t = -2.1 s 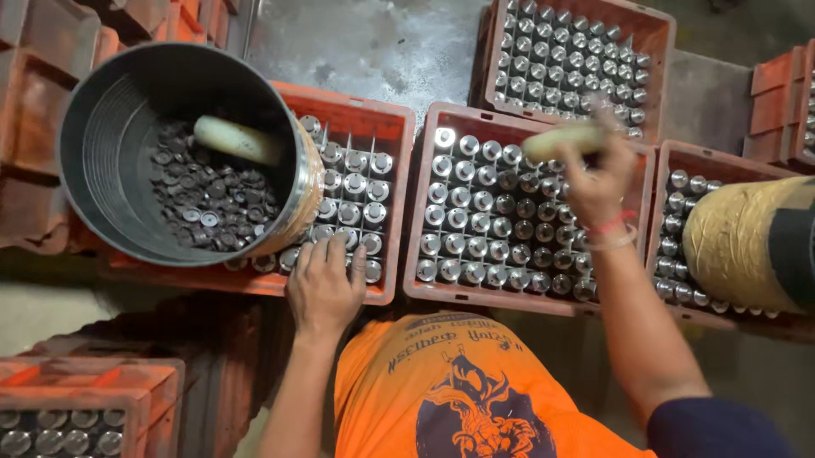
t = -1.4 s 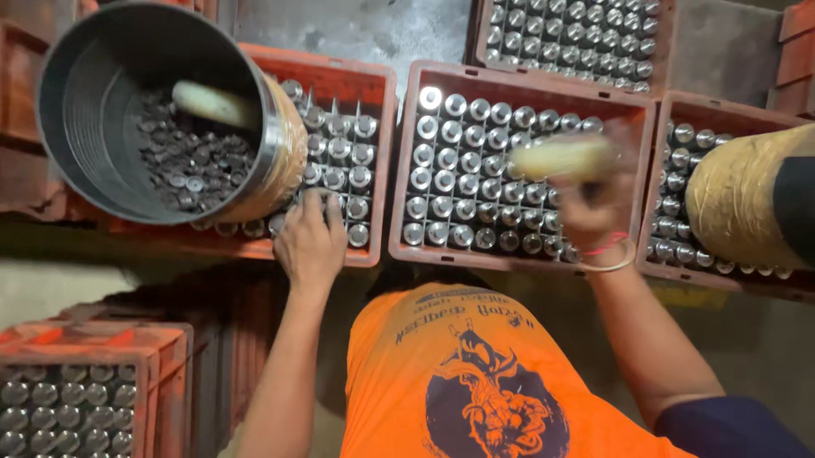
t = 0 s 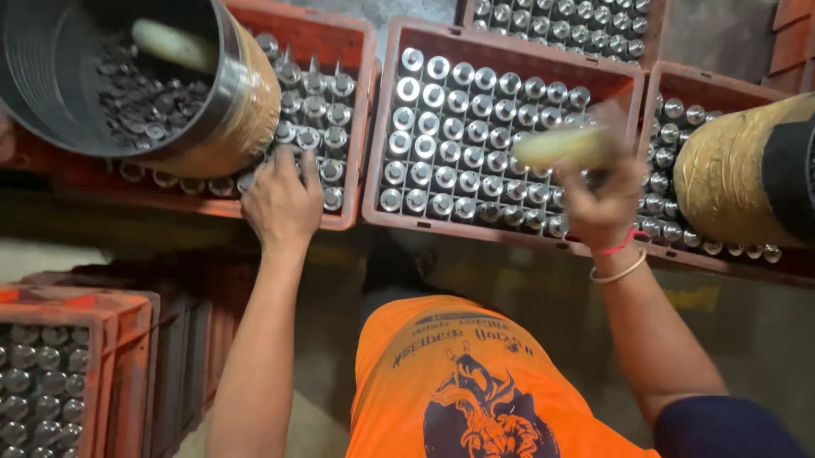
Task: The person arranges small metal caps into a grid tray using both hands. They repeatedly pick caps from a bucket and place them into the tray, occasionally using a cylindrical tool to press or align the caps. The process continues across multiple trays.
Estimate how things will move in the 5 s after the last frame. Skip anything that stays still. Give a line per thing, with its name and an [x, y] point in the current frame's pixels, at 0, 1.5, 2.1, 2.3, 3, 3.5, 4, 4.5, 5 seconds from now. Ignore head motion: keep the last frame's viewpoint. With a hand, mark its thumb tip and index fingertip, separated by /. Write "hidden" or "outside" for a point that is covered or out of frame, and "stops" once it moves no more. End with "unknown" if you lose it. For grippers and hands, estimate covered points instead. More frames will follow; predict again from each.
cream plastic rod: [563, 148] [622, 70] [561, 150] [588, 159] [556, 210] [621, 154] [623, 100] [594, 72] [596, 114]
right hand: [549, 155]/[562, 124] [624, 67]/[649, 38] [560, 153]/[557, 139] [583, 168]/[626, 132] [548, 220]/[567, 180] [618, 153]/[629, 134] [620, 91]/[650, 68] [582, 71]/[610, 29] [592, 112]/[621, 71]

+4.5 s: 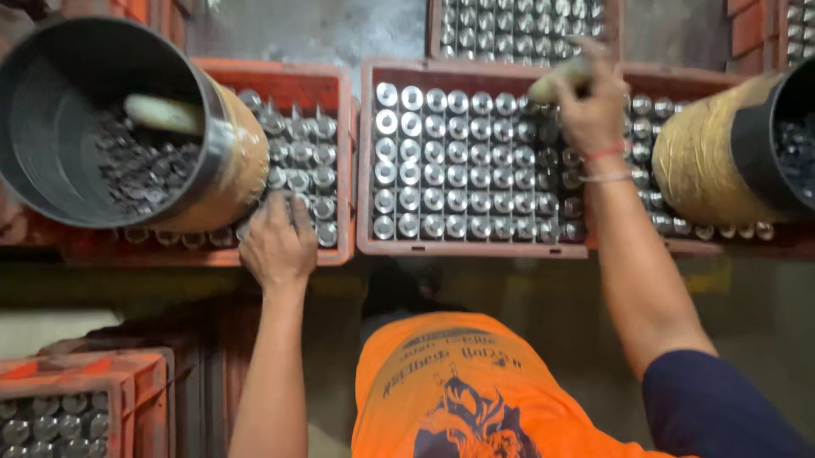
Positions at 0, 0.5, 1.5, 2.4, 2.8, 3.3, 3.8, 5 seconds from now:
cream plastic rod: [560, 81] [569, 120] [618, 199] [656, 167] [588, 144] [678, 119] hidden hidden
left hand: [299, 195]/[290, 198] [296, 196]/[285, 199] [291, 198]/[282, 192] [287, 196]/[280, 202] [290, 201]/[285, 203] [303, 217]/[287, 202] [408, 192]/[396, 174] [417, 195]/[403, 168]
right hand: [549, 82]/[568, 41] [565, 119]/[585, 78] [606, 202]/[617, 183] [652, 174]/[703, 152] [589, 149]/[612, 107] [667, 128]/[697, 99] [679, 140]/[704, 131] [562, 165]/[562, 146]

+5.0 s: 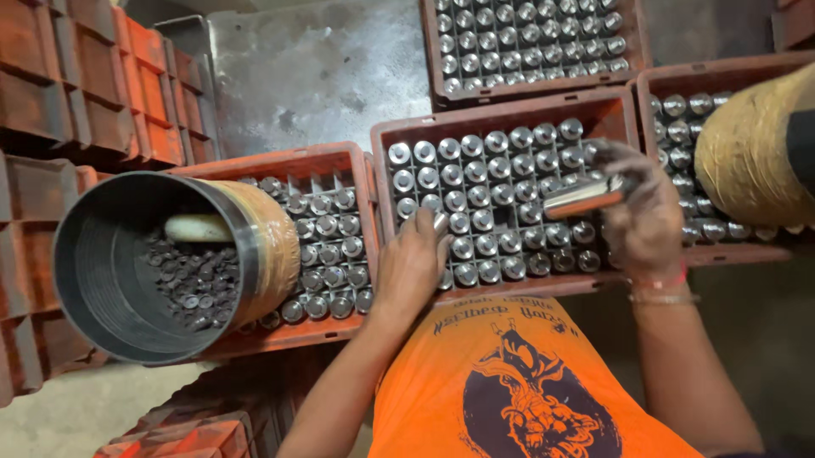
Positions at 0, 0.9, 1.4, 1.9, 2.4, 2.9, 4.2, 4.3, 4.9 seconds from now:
steel cylinder: [583, 197] [547, 210] hidden hidden hidden hidden hidden hidden hidden
steel cylinder: hidden hidden [523, 209] [617, 168] [527, 218] hidden hidden hidden hidden
steel cylinder: hidden hidden hidden hidden [382, 227] [404, 209] hidden hidden hidden
steel cylinder: hidden hidden hidden hidden hidden hidden [546, 187] [544, 185] [615, 163]
left hand: [446, 239]/[427, 216] [447, 244]/[432, 233] [458, 232]/[425, 219] [411, 229]/[394, 211] [380, 217]/[376, 214] [412, 232]/[411, 223] [412, 199]/[394, 190] [418, 204]/[395, 185] [434, 204]/[412, 199]
right hand: [592, 202]/[589, 177] [532, 219]/[549, 199] [520, 217]/[532, 200] [662, 158]/[633, 153] [519, 238]/[534, 212] [550, 216]/[568, 201] [542, 191]/[556, 172] [541, 191]/[553, 172] [655, 135]/[633, 138]

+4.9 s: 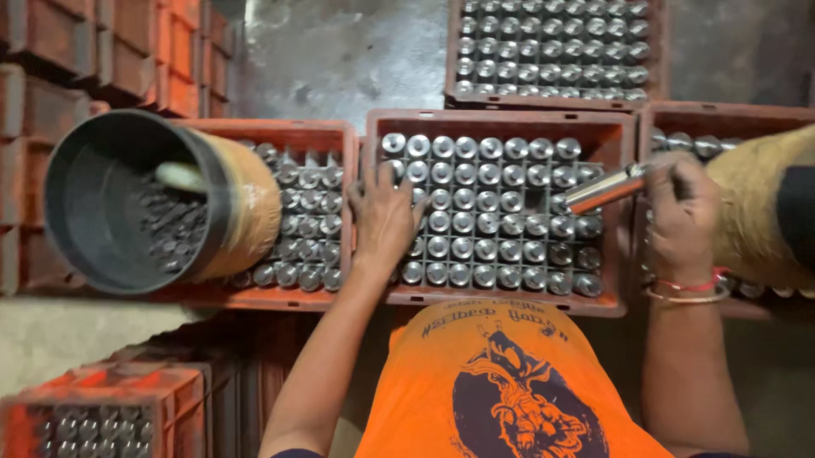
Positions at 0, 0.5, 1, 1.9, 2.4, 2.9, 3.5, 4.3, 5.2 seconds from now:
steel cylinder: [605, 190] [557, 238] [519, 231] hidden hidden hidden hidden hidden hidden
steel cylinder: hidden [386, 189] [458, 222] hidden hidden hidden hidden hidden hidden
steel cylinder: hidden hidden hidden hidden [538, 175] [586, 172] [514, 178] hidden hidden
left hand: [424, 200]/[404, 191] [352, 171]/[369, 175] [390, 154]/[413, 187] [416, 207]/[417, 183] [425, 192]/[427, 188] [440, 199]/[433, 187] [444, 208]/[431, 189] [436, 162]/[426, 158] [436, 187]/[447, 164]
right hand: [648, 167]/[628, 167] [571, 211]/[549, 213] [503, 241]/[507, 220] [530, 210]/[547, 189] [530, 181]/[545, 166] [573, 155]/[564, 149] [511, 175]/[533, 154] [616, 140]/[588, 134] [506, 149]/[529, 147]

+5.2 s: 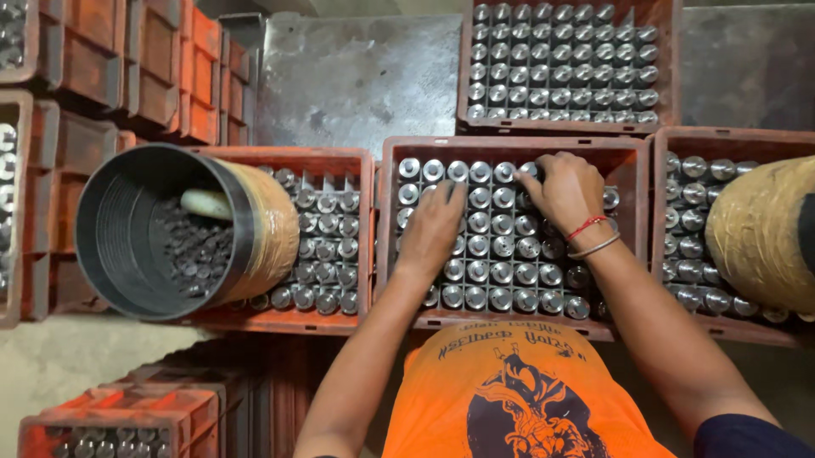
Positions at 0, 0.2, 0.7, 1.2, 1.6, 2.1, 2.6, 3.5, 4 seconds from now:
steel cylinder: [530, 172] [530, 170] [590, 172] [555, 170] hidden hidden hidden hidden hidden
steel cylinder: hidden hidden hidden hidden hidden [645, 166] [570, 167] hidden hidden
left hand: [449, 209]/[460, 186] [455, 196]/[437, 176] [427, 187]/[419, 179] [411, 177]/[411, 175] [435, 192]/[429, 164] [423, 197]/[402, 189] [400, 162]/[392, 168] [411, 193]/[401, 164] [416, 198]/[410, 181]
right hand: [518, 171]/[542, 169] [519, 173]/[545, 175] [604, 144]/[585, 144] [544, 167]/[576, 165] [544, 173]/[564, 165] [709, 154]/[656, 150] [557, 175]/[583, 166] [607, 171]/[620, 174] [579, 167]/[613, 148]

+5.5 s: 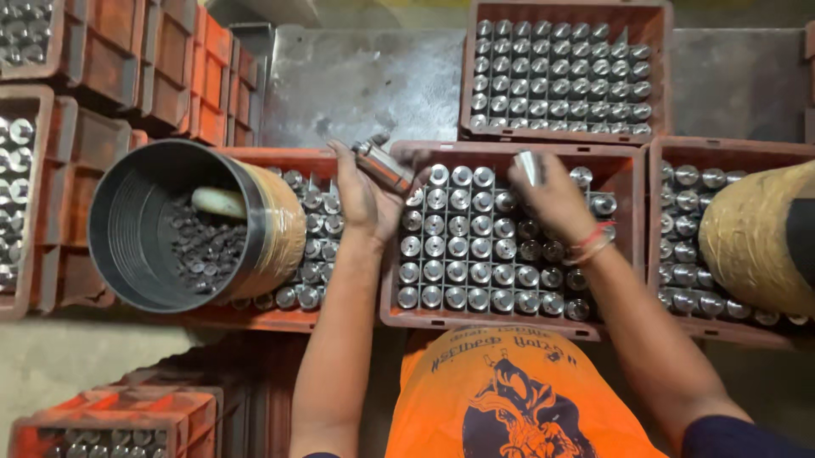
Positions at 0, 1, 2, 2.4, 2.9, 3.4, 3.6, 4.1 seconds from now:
steel cylinder: [528, 169] [493, 169] hidden hidden hidden hidden hidden hidden
steel cylinder: hidden hidden hidden hidden hidden [431, 159] [457, 167] hidden
steel cylinder: hidden hidden hidden hidden hidden hidden [506, 202] [552, 191]
left hand: [386, 151]/[384, 151] [442, 175]/[423, 173] [429, 176]/[432, 156] [447, 182]/[436, 168] [466, 175]/[452, 167] [444, 151]/[425, 148] [461, 184]/[447, 154] [456, 179]/[473, 155]
right hand: [525, 159]/[528, 169] [508, 157]/[509, 157] [474, 204]/[493, 188] [467, 205]/[486, 198] [529, 163]/[524, 163] [473, 214]/[491, 191] [500, 212]/[522, 198] [578, 190]/[571, 181]

